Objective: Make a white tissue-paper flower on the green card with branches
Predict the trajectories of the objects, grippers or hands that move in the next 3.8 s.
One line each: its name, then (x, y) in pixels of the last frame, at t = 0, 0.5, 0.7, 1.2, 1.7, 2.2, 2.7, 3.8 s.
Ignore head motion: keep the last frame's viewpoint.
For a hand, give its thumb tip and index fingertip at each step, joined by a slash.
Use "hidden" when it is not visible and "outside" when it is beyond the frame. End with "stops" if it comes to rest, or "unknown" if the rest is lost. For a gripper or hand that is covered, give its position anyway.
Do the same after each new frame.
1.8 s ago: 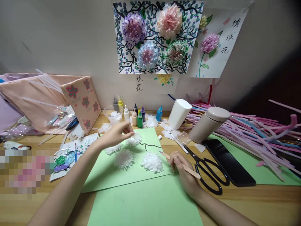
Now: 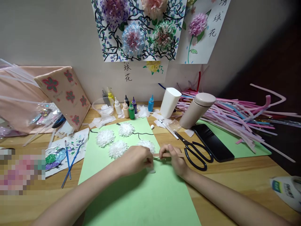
flat wooden stick: (168, 155) (172, 154) (171, 162) (168, 159) (168, 160) (167, 159) (174, 164) (172, 163)
small white tissue square: (151, 168) (152, 155) (151, 153) (150, 149) hidden hidden hidden hidden
left hand: (149, 164)/(152, 168) (147, 154)/(150, 157) (146, 152)/(148, 155) (149, 143)/(145, 147) (137, 144)/(143, 141) (139, 143)/(143, 141) (99, 125)/(97, 124) (122, 132)/(121, 135)
right hand: (168, 144)/(161, 159) (175, 144)/(166, 158) (172, 152)/(167, 167) (166, 149)/(163, 162) (162, 151)/(164, 163) (162, 149)/(163, 161) (172, 154)/(170, 167) (172, 155)/(169, 168)

